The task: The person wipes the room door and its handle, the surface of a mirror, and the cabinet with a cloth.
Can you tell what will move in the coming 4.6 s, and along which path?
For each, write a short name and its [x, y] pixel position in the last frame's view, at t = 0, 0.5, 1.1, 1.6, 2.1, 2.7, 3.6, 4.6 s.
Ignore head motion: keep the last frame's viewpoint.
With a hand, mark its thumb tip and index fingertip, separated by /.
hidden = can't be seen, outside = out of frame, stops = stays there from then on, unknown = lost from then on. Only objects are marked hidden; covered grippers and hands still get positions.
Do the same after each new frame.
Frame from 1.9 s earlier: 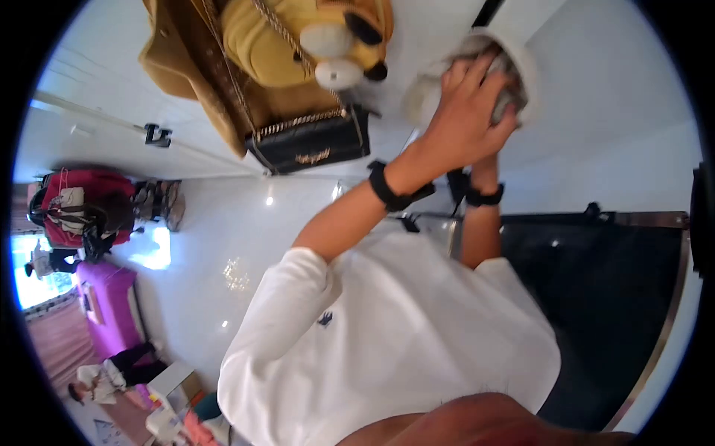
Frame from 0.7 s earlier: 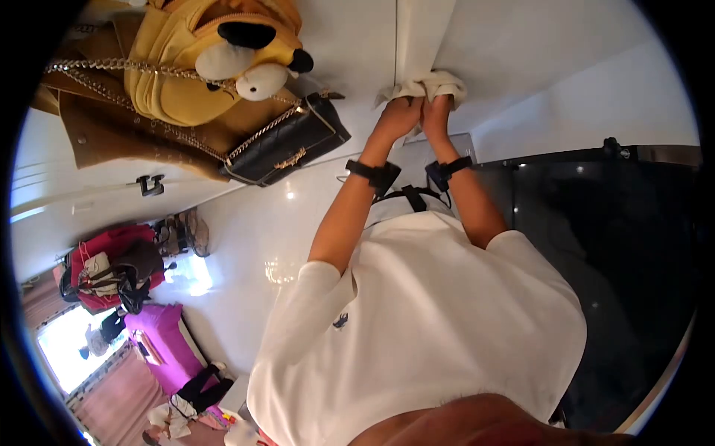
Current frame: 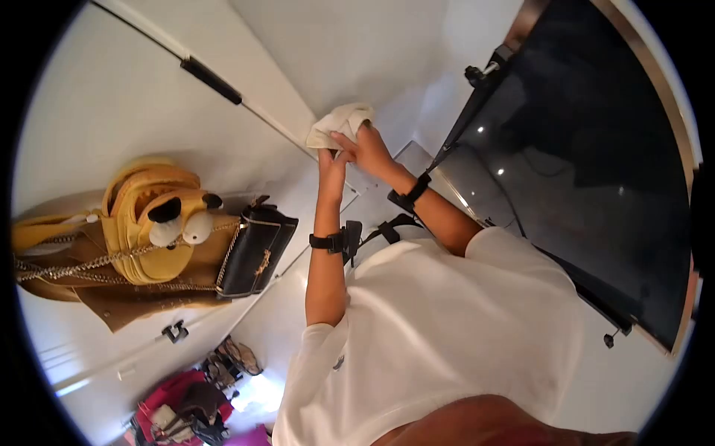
off-white cleaning cloth: [340, 125] [454, 155] hidden [690, 214] [690, 213] [679, 209] [675, 263] [689, 238]
left hand: [343, 146]/[342, 132] [416, 152]/[444, 150] [587, 71]/outside unknown
right hand: [334, 140]/[340, 126] [435, 172]/[444, 153] unknown

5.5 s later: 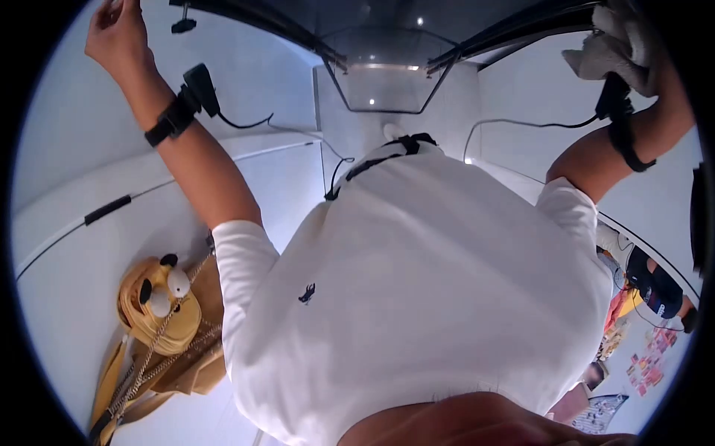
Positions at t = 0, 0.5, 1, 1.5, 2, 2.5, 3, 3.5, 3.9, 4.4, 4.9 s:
off-white cleaning cloth: [614, 54] [614, 60] [552, 65] [542, 47] [544, 41] [560, 56] [536, 60] [550, 46] [510, 44] [538, 36] [519, 35]
left hand: outside outside [206, 4]/[169, 22] [521, 61]/[529, 36] [534, 52]/[529, 26] [547, 52]/[535, 35] [535, 64]/[520, 50] [565, 60]/[543, 42] [525, 58]/[509, 45] [558, 59]/[534, 48] [535, 60]/[509, 41]

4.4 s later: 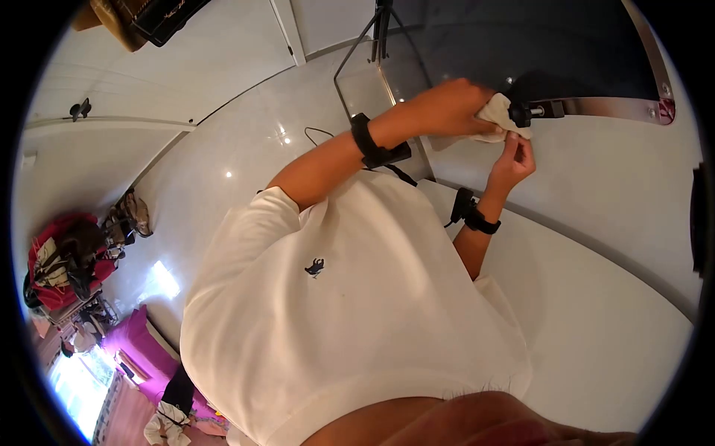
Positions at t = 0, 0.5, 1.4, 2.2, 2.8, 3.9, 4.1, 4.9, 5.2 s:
off-white cleaning cloth: [498, 117] [486, 121] [490, 116] [488, 122] [358, 124] [99, 97] [75, 125] [97, 100] [85, 124]
left hand: [492, 135]/[483, 112] [473, 141]/[473, 111] [492, 113]/[490, 107] [476, 120]/[477, 114] [344, 150]/[353, 130] [121, 111]/[115, 115] [77, 137]/[72, 148] [98, 114]/[98, 118] [99, 140]/[101, 135]
right hand: [505, 131]/[504, 126] [490, 125]/[486, 114] [505, 118]/[510, 114] [493, 127]/[500, 121] [358, 119]/[363, 112] [88, 102]/[84, 92] [80, 116]/[73, 108] [99, 94]/[96, 87] [80, 110]/[75, 104]

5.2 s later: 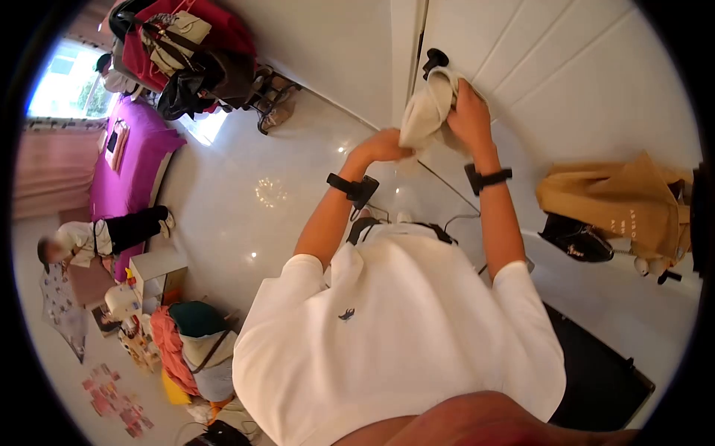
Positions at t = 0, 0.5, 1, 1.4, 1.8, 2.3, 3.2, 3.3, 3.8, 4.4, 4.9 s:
off-white cleaning cloth: [429, 109] [443, 86] [431, 109] [432, 80] [430, 95] [448, 110] [440, 93] [442, 98] [444, 105] [434, 91] [438, 97]
left hand: [415, 152]/[414, 139] [434, 106]/[433, 74] [402, 86]/[405, 96] [407, 70]/[411, 55] [426, 91]/[442, 75] [450, 109]/[467, 99] [416, 71]/[427, 60] [418, 70]/[426, 58] [436, 68]/[431, 65] [427, 65]/[424, 64] [431, 70]/[432, 61]
right hand: [451, 98]/[458, 78] [440, 91]/[444, 87] [456, 114]/[461, 103] [438, 91]/[448, 76] [433, 86]/[444, 82] [459, 131]/[466, 135] [436, 92]/[448, 72] [434, 89]/[447, 76] [456, 87]/[454, 85] [434, 84]/[443, 74] [431, 77]/[440, 65]

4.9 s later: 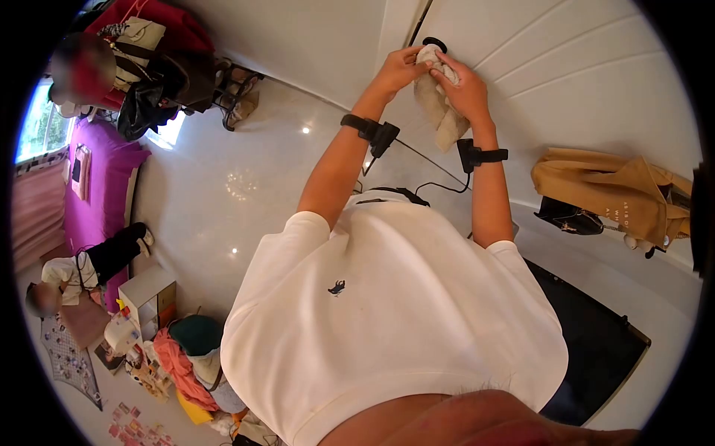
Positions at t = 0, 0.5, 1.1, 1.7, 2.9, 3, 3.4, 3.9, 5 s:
off-white cleaning cloth: [439, 89] [436, 75] [432, 58] [434, 62] [443, 105] [445, 107] [450, 107] [431, 122] [420, 77]
left hand: [432, 62]/[429, 50] [437, 49]/[429, 44] [434, 53]/[425, 44] [436, 44]/[440, 56] [445, 74]/[436, 80] [450, 81]/[435, 85] [448, 95]/[439, 97] [443, 120]/[449, 109] [426, 67]/[418, 55]
right hand: [433, 70]/[439, 55] [432, 73]/[436, 49] [431, 74]/[440, 62] [433, 72]/[440, 53] [457, 87]/[457, 80] [463, 92]/[463, 85] [461, 113]/[463, 110] [427, 125]/[441, 110] [432, 55]/[436, 72]

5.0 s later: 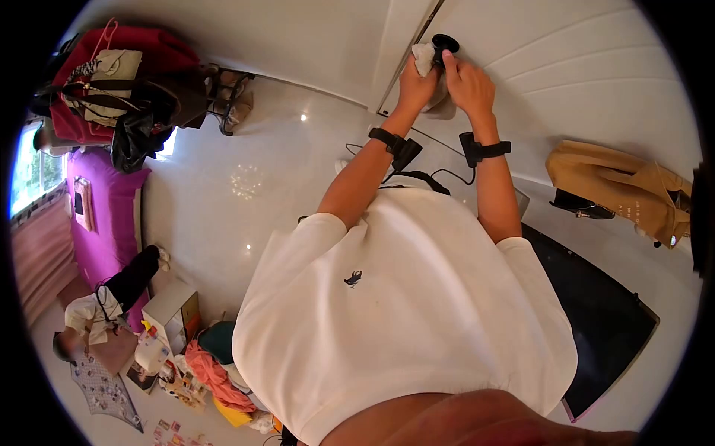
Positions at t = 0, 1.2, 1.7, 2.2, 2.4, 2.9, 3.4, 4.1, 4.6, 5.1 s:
off-white cleaning cloth: [431, 76] [424, 82] [403, 78] [421, 78] [422, 66] [427, 80] [440, 95] [407, 72] [411, 16] [435, 35]
left hand: [437, 65]/[427, 52] [430, 48]/[422, 49] [405, 51]/[398, 53] [432, 66]/[419, 59] [444, 76]/[426, 58] [439, 72]/[424, 65] [434, 54]/[446, 60] [413, 44]/[410, 47] [441, 37]/[452, 20] [426, 20]/outside
right hand: [446, 55]/[449, 71] [445, 54]/[450, 67] [443, 55]/[449, 67] [444, 54]/[450, 67] [444, 54]/[450, 67] [445, 55]/[448, 68] [446, 54]/[451, 66] [450, 56]/[455, 75] [453, 57]/[457, 76] [458, 75]/[461, 78]

